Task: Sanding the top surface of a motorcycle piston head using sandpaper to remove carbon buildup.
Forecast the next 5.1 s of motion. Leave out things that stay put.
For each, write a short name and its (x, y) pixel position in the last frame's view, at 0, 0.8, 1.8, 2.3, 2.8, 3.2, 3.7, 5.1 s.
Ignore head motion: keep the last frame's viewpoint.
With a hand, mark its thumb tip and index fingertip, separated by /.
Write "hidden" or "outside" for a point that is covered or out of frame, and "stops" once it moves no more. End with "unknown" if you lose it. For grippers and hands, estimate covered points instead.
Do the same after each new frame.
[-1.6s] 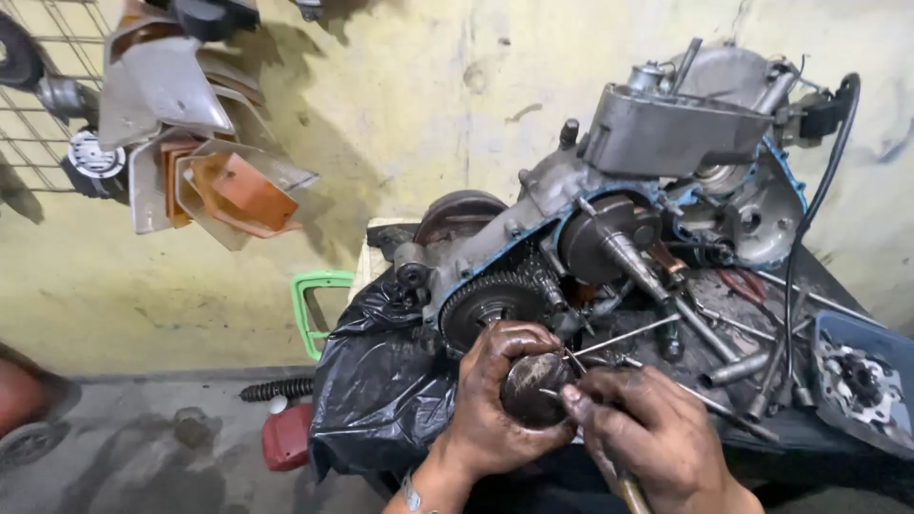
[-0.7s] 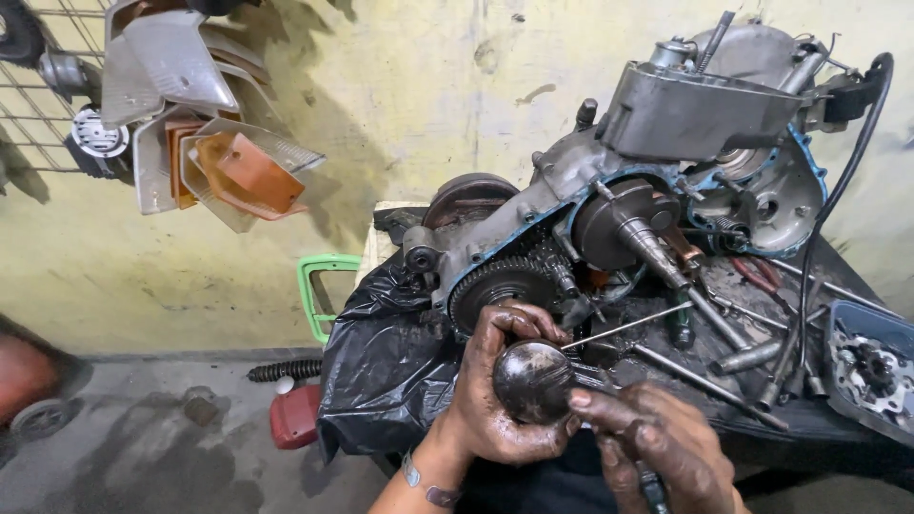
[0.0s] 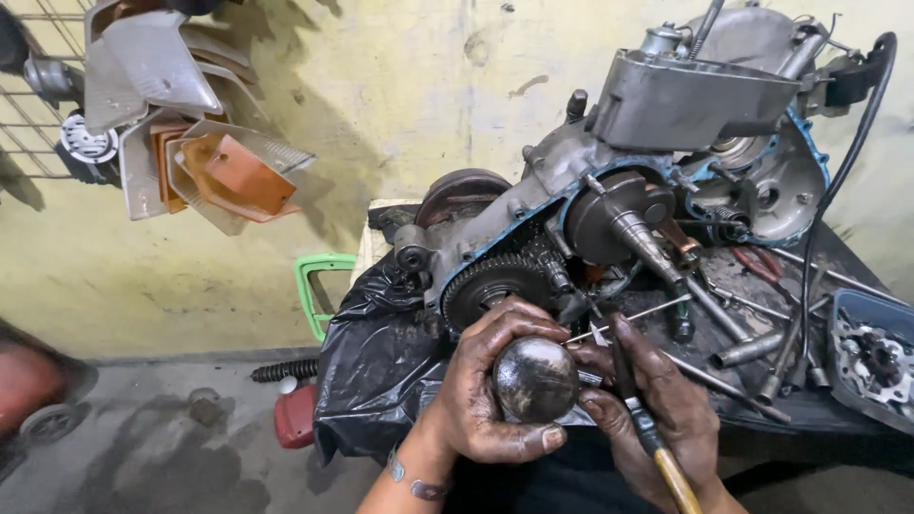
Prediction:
yellow-handled needle-nose pliers: (638, 414) (635, 422) (632, 445) (634, 450) (637, 457) (639, 440) (633, 440) (634, 448)
left hand: (561, 435)/(563, 340) (554, 424)/(550, 334) (566, 419)/(559, 329) (571, 417)/(563, 325) (572, 421)/(561, 327) (557, 420)/(558, 329) (559, 426)/(558, 332) (555, 430)/(559, 334)
right hand: (583, 397)/(622, 321) (576, 404)/(610, 336) (597, 414)/(592, 388) (601, 414)/(597, 394) (597, 415)/(600, 397) (580, 414)/(603, 379) (579, 418)/(603, 387) (609, 417)/(601, 387)

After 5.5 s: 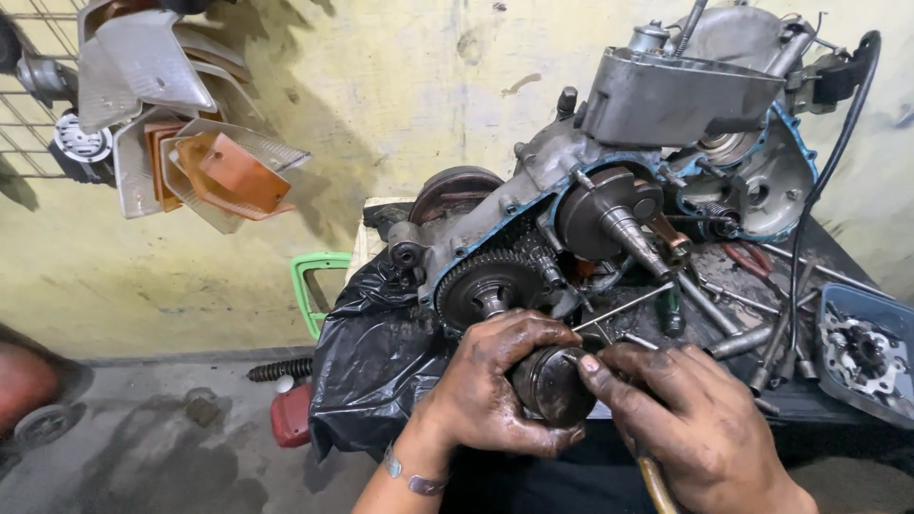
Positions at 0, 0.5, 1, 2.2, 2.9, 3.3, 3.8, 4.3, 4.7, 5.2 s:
dark metal piston: (551, 384) (555, 384) (556, 381) (561, 380) (564, 376) (561, 374) (560, 373) (560, 365) (553, 364) (554, 337)
yellow-handled needle-nose pliers: (633, 435) (612, 458) (614, 450) (622, 435) (622, 446) (617, 444) (612, 447) (611, 440) (616, 421) (607, 410)
left hand: (582, 429)/(578, 342) (575, 428)/(578, 343) (577, 427)/(577, 344) (581, 421)/(585, 339) (580, 414)/(583, 338) (579, 414)/(581, 334) (577, 416)/(580, 335) (579, 407)/(575, 326) (583, 401)/(568, 322) (584, 358)/(552, 301)
right hand: (618, 411)/(586, 367) (599, 440)/(567, 397) (599, 445)/(565, 402) (603, 413)/(583, 377) (608, 429)/(579, 391) (608, 416)/(578, 389) (607, 441)/(566, 397) (605, 431)/(569, 396) (610, 392)/(581, 356) (602, 387)/(575, 348)

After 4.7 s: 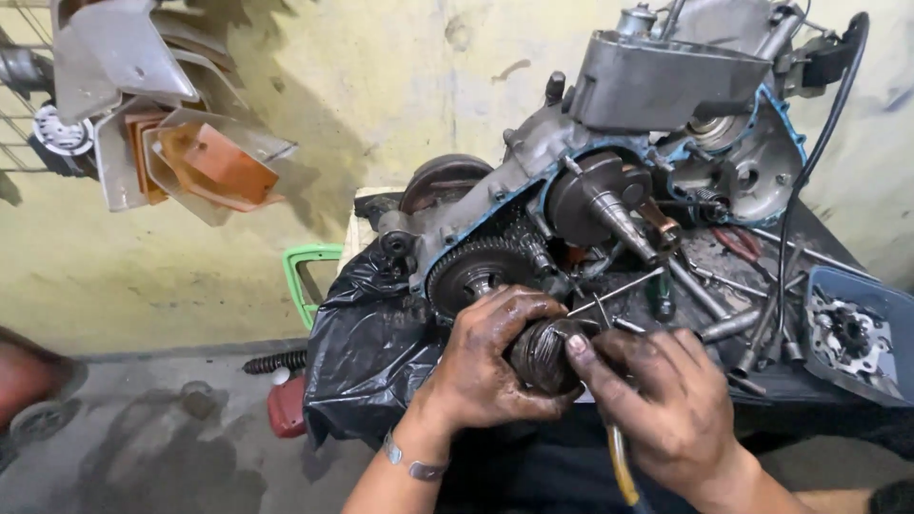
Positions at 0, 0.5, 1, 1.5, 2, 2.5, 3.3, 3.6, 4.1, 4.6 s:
dark metal piston: (547, 356) (548, 328) (550, 318) (553, 333) (553, 335) (550, 332) (544, 333) (542, 335) stops
yellow-handled needle-nose pliers: (610, 411) (601, 400) (588, 412) (599, 399) (602, 396) (600, 412) (604, 390) (603, 391) (599, 396) (598, 415)
left hand: (577, 392)/(562, 313) (578, 349)/(546, 292) (568, 333)/(541, 285) (579, 345)/(549, 298) (578, 350)/(549, 302) (574, 347)/(540, 296) (574, 357)/(536, 297) (571, 361)/(532, 298) (570, 355)/(535, 298) (569, 362)/(541, 303)
right hand: (604, 383)/(575, 348) (596, 378)/(570, 339) (583, 385)/(558, 348) (593, 369)/(572, 337) (594, 361)/(573, 331) (591, 386)/(567, 352) (598, 374)/(572, 339) (599, 364)/(573, 330) (600, 371)/(562, 338) (591, 392)/(553, 359)

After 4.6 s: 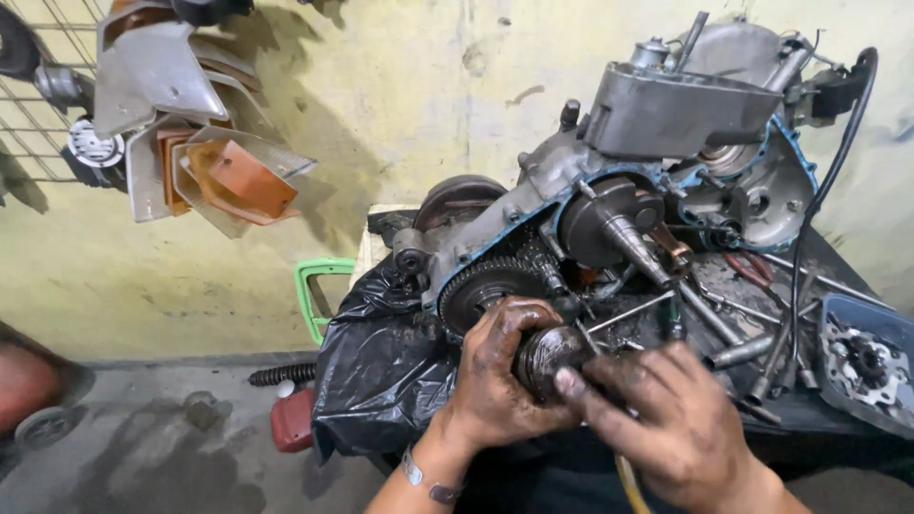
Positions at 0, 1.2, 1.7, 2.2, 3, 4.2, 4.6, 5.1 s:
dark metal piston: (553, 363) (581, 371) (585, 378) (586, 374) (582, 368) (600, 370) (587, 380) (586, 373)
yellow-handled needle-nose pliers: (614, 440) (634, 323) (658, 335) stops
left hand: (583, 384)/(554, 325) (607, 398)/(576, 333) (590, 400)/(584, 345) (580, 389)/(586, 344) (582, 392)/(574, 338) (560, 366)/(571, 336) (571, 370)/(572, 337) (601, 402)/(574, 336)
right hand: (605, 416)/(566, 381) (635, 352)/(620, 317) (571, 419)/(603, 339) (574, 400)/(567, 366) (566, 398)/(593, 328) (576, 397)/(620, 341) (565, 410)/(593, 352) (572, 408)/(600, 334)

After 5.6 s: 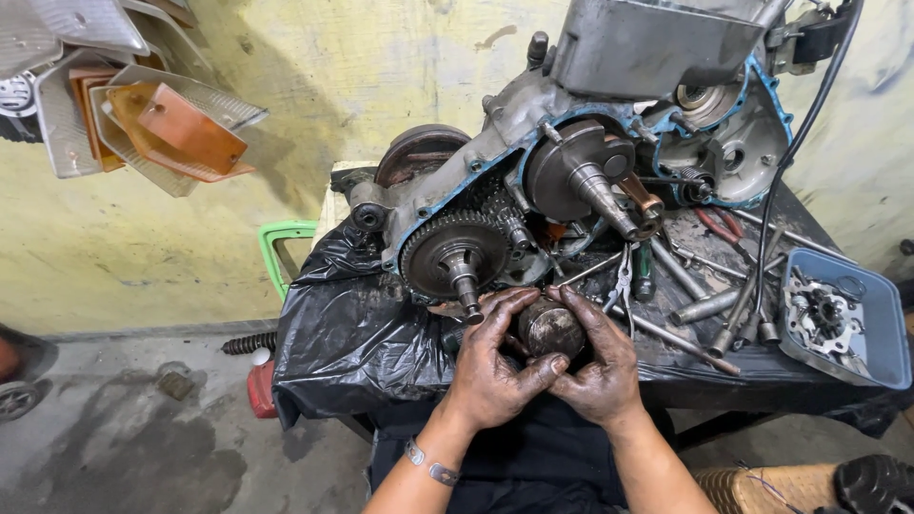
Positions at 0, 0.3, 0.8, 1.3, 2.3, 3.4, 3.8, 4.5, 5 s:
dark metal piston: (550, 330) (552, 334) (551, 333) (558, 332) (543, 163) (467, 56) (480, 64) (495, 98) (537, 97)
left hand: (563, 359)/(539, 295) (532, 334)/(537, 299) (546, 356)/(538, 301) (557, 360)/(539, 302) (535, 210)/(556, 106) (474, 85)/(467, 1) (478, 102)/outside (510, 147)/(516, 46) (550, 111)/(589, 62)
right hand: (535, 366)/(564, 292) (537, 362)/(565, 292) (536, 363)/(568, 287) (546, 368)/(581, 307) (555, 225)/(532, 105) (501, 89)/(504, 21) (509, 108)/(516, 23) (520, 151)/(525, 50) (593, 72)/(551, 46)

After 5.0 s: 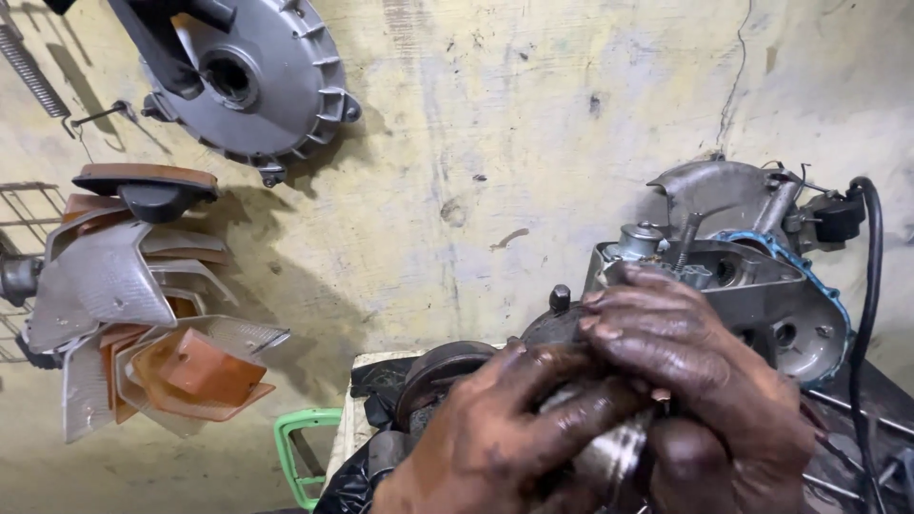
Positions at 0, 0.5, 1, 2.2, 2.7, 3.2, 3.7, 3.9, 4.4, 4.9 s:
dark metal piston: (600, 425) (569, 376) (565, 376) (557, 372) (561, 375) (555, 406) (554, 412) (548, 404) (545, 405) (554, 405)
left hand: (624, 460)/(651, 372) (591, 442)/(575, 311) (594, 446)/(572, 315) (588, 443)/(575, 312) (587, 447)/(575, 313) (553, 447)/(579, 352) (536, 458)/(576, 360) (537, 452)/(570, 352) (541, 451)/(572, 353) (544, 446)/(583, 355)
right hand: (672, 426)/(600, 346) (615, 361)/(605, 339) (608, 359)/(605, 342) (604, 366)/(596, 340) (614, 366)/(598, 345) (579, 452)/(600, 366) (603, 375)/(601, 366) (600, 372)/(597, 363) (593, 400)/(595, 366) (585, 398)/(608, 374)

